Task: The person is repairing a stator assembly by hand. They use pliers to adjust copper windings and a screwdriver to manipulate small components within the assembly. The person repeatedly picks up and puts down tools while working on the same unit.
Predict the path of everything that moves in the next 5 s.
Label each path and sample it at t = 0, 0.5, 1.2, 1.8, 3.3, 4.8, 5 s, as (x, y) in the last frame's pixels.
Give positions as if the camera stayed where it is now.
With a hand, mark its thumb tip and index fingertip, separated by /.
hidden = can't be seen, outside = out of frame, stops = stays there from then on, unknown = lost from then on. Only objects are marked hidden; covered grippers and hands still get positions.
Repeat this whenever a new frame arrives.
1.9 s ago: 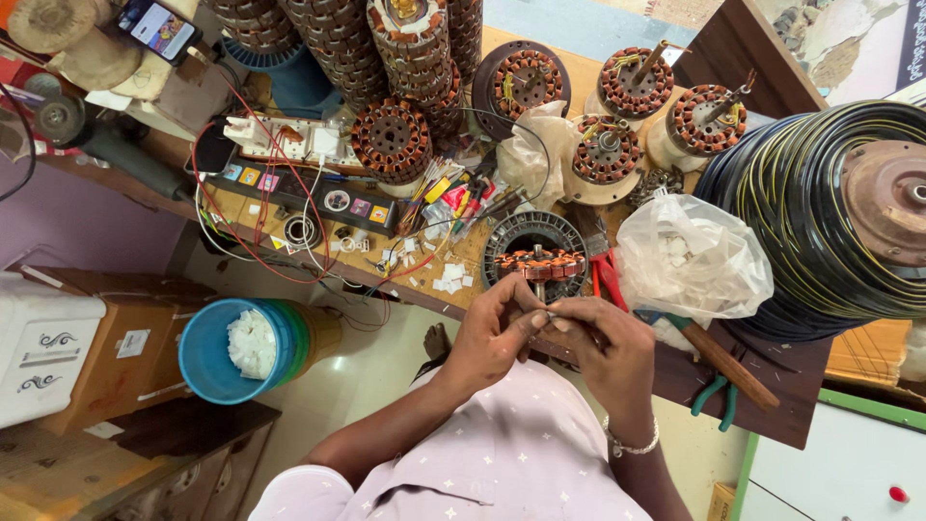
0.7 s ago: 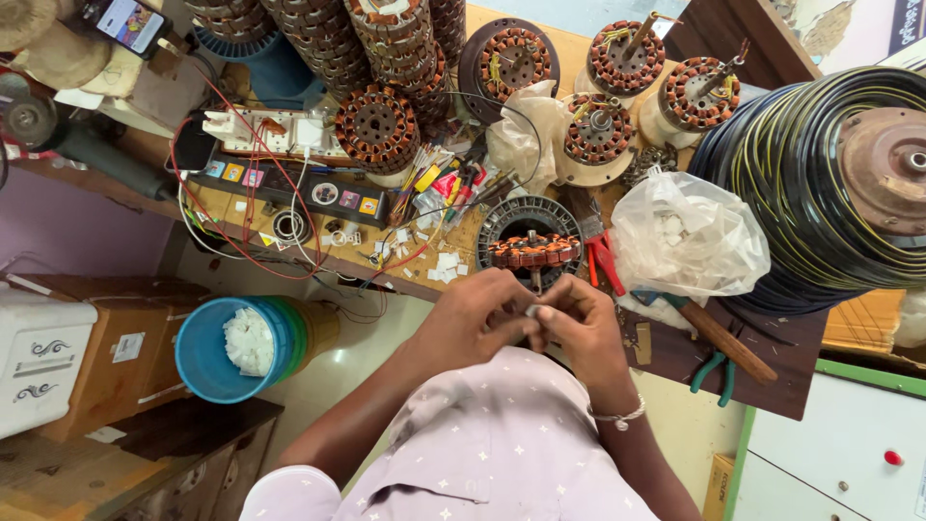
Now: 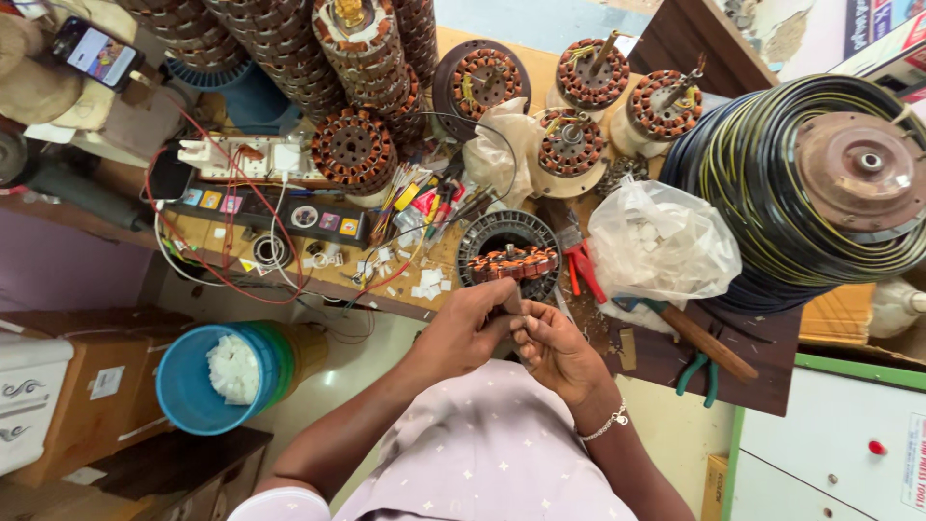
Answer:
copper-wound stator with shaft: (514, 263) (515, 263) (513, 233) (515, 235) (507, 235) (519, 254) (507, 269)
small white insulation paper piece: (568, 317) (602, 298) (528, 257) (529, 258) (516, 237) (524, 261) (518, 279)
left hand: (519, 322)/(510, 312) (499, 306)/(513, 257) (513, 248)/(515, 201) (525, 244)/(525, 220) (518, 247)/(519, 219) (518, 274)/(522, 243) (519, 292)/(507, 250)
right hand: (534, 319)/(522, 310) (609, 300)/(609, 293) (531, 258)/(537, 258) (532, 262)/(542, 259) (525, 241)/(523, 237) (509, 260)/(530, 238) (510, 284)/(522, 249)

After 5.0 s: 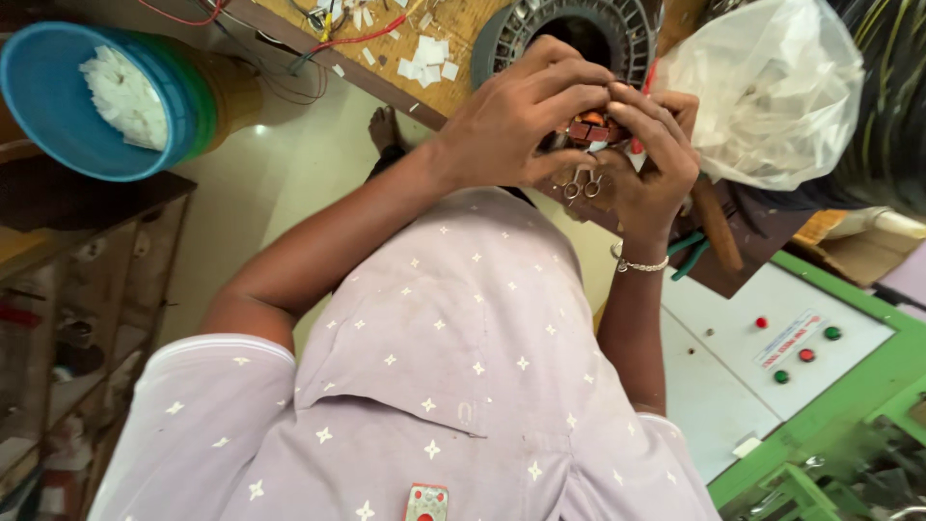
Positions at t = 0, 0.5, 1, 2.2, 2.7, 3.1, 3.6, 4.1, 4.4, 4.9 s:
copper-wound stator with shaft: (586, 124) (576, 101) (576, 96) (594, 98) (584, 103) (596, 98) (603, 103) (600, 98) (598, 96) (615, 98)
left hand: (588, 166)/(602, 94) (588, 149)/(578, 89) (584, 146)/(575, 86) (585, 152)/(585, 95) (573, 137)/(578, 101) (588, 145)/(592, 89) (591, 142)/(594, 96) (591, 143)/(593, 99) (592, 142)/(591, 101) (586, 119)/(604, 76)
right hand: (584, 151)/(617, 98) (577, 146)/(600, 98) (585, 131)/(602, 92) (593, 144)/(609, 102) (593, 148)/(601, 102) (589, 148)/(609, 97) (598, 132)/(615, 93) (593, 132)/(609, 95) (593, 126)/(609, 99) (643, 157)/(666, 124)

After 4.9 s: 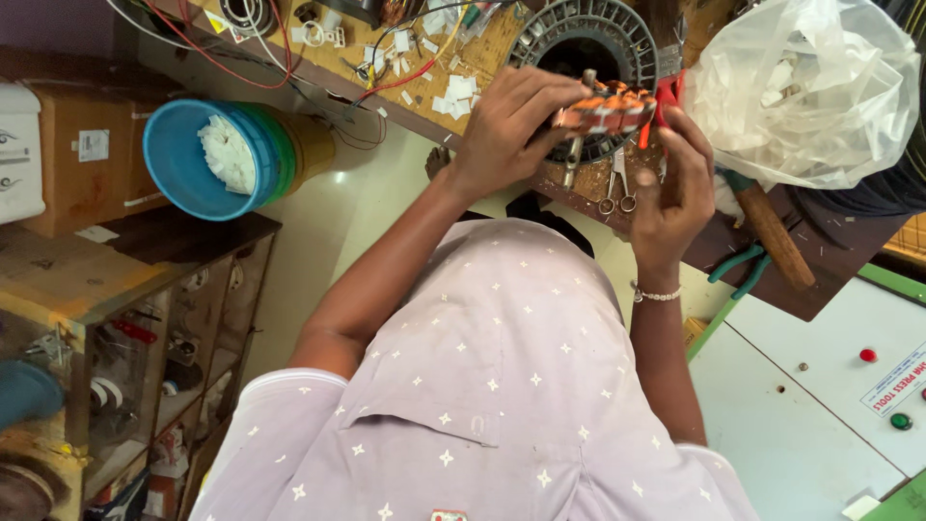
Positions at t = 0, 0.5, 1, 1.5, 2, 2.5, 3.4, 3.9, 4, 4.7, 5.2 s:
copper-wound stator with shaft: (596, 111) (619, 115) (619, 118) (593, 113) stops
small white insulation paper piece: hidden hidden hidden hidden (416, 85) (443, 126) (647, 99) (611, 90) (605, 89) (586, 94) (570, 161)
steel scissors: (618, 178) (618, 178) (618, 178) (618, 178) (618, 178) (615, 187) (654, 187) (602, 168) (598, 163) (653, 172) (638, 171)
left hand: (577, 132)/(585, 92) (600, 139)/(637, 87) (599, 141)/(632, 90) (567, 131)/(599, 105) (438, 125)/(428, 87) (432, 134)/(439, 125) (632, 91)/(643, 72) (605, 77)/(610, 67) (602, 76)/(605, 69) (569, 88)/(579, 82) (562, 142)/(573, 137)
right hand: (639, 162)/(659, 128) (599, 170)/(635, 131) (612, 157)/(619, 139) (596, 141)/(593, 139) (630, 191)/(646, 178) (611, 219)/(641, 188) (580, 261)/(581, 211) (555, 263)/(556, 217) (556, 262)/(556, 216) (594, 250)/(585, 201) (567, 248)/(571, 197)

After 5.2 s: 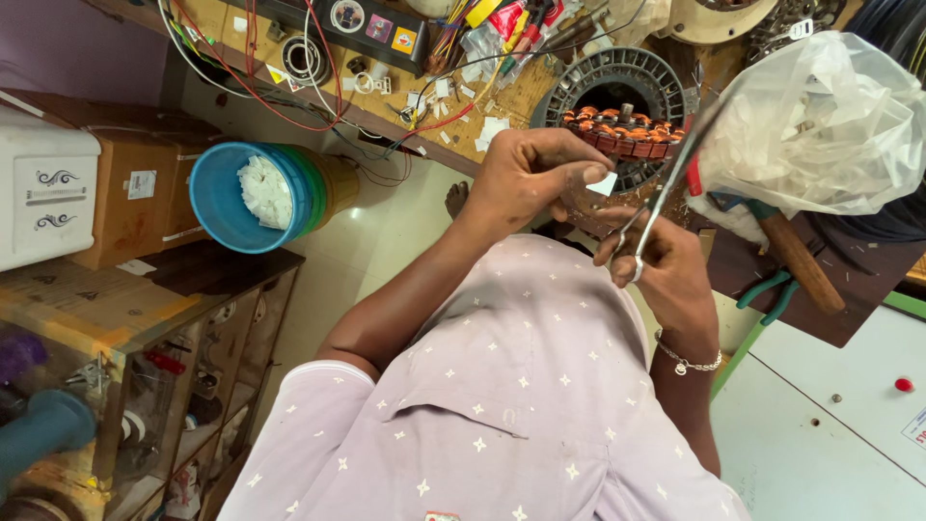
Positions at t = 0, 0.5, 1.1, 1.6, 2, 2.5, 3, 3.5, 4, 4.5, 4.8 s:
small white insulation paper piece: (602, 182) (612, 136) (614, 134) (616, 137) (600, 145) (594, 184) (594, 209) (605, 207) (616, 205) (628, 203) (614, 216)
steel scissors: (666, 188) (611, 192) (614, 188) (616, 190) (668, 198) stops
left hand: (594, 166)/(603, 162) (606, 123)/(612, 120) (609, 119)/(616, 115) (615, 117)/(618, 121) (586, 136)/(594, 133) (581, 186)/(589, 168) (584, 207)/(581, 197) (597, 207)/(600, 209) (592, 202)/(586, 193) (609, 215)/(615, 193) (593, 218)/(601, 205)
right hand: (600, 261)/(600, 217) (574, 287)/(570, 246) (576, 288)/(568, 247) (574, 281)/(579, 263) (618, 248)/(631, 232) (671, 201)/(672, 186) (603, 214)/(611, 200) (605, 213)/(620, 207) (607, 197)/(607, 194) (633, 204)/(639, 192) (622, 214)/(628, 204)

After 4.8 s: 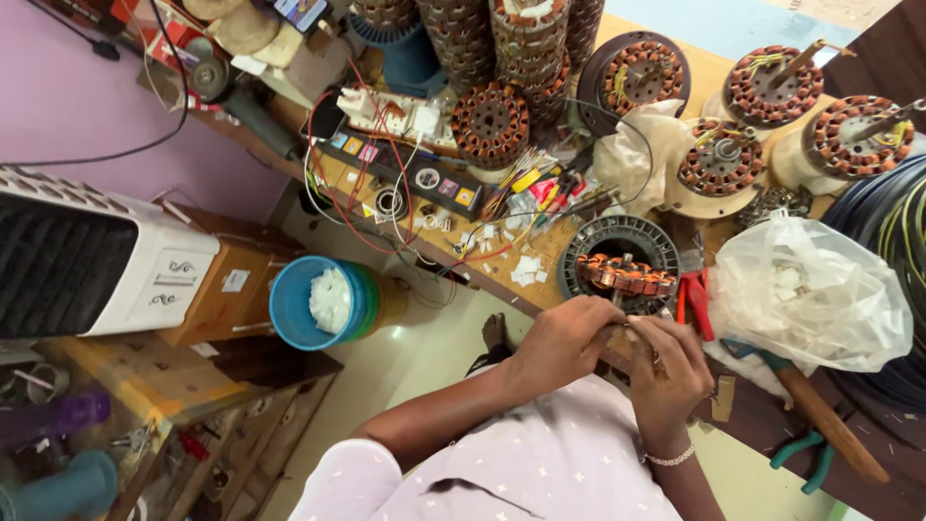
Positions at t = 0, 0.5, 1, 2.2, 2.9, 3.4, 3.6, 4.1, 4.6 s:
copper-wound stator with shaft: (625, 276) (625, 276) (625, 276) (625, 276) (625, 276) (628, 281) (632, 268) (629, 255) (628, 253)
small white insulation paper piece: (627, 330) (609, 346) (611, 335) (624, 364) (649, 338) (686, 320) (696, 297) (652, 264) (648, 259)
left hand: (608, 329)/(615, 318) (602, 341)/(605, 342) (603, 337)/(597, 332) (618, 377)/(620, 356) (606, 344)/(627, 295) (614, 304)/(647, 265) (624, 281)/(645, 230) (631, 270)/(642, 203) (631, 266)/(650, 237)
right hand: (633, 329)/(638, 320) (611, 351)/(618, 343) (615, 342)/(619, 332) (630, 362)/(628, 361) (658, 345)/(654, 339) (688, 322)/(696, 319) (695, 299)/(705, 297) (664, 265)/(666, 265) (663, 266)/(659, 258)

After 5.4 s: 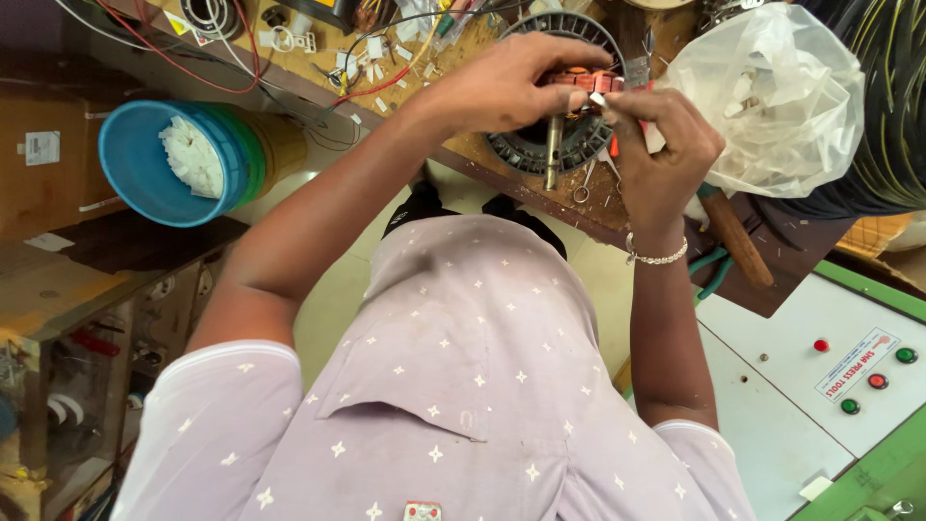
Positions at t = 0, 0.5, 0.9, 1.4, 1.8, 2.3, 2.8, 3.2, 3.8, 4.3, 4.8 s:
copper-wound stator with shaft: (576, 84) (588, 86) (594, 87) (599, 88) (579, 110) (579, 113) (584, 116) (593, 109) (591, 105) (595, 104) (589, 96)
small white insulation paper piece: (598, 98) (595, 99) (598, 99) (599, 99) (579, 136) (580, 138) (581, 139) (597, 133) (594, 126) stops
left hand: (583, 98)/(609, 58) (581, 104)/(599, 73) (581, 108)/(599, 72) (583, 110)/(605, 71) (556, 154)/(595, 94) (567, 87)/(581, 73) (585, 118)/(603, 40) (576, 148)/(597, 92) (590, 128)/(600, 88) (590, 128)/(594, 78) (593, 123)/(588, 80)
right hand: (611, 98)/(615, 91) (611, 107)/(606, 102) (603, 110)/(604, 103) (610, 116)/(603, 103) (579, 147)/(614, 101) (589, 150)/(594, 98) (590, 146)/(603, 99) (595, 139)/(622, 96) (596, 122)/(616, 87) (600, 117)/(624, 76) (597, 114)/(614, 73)

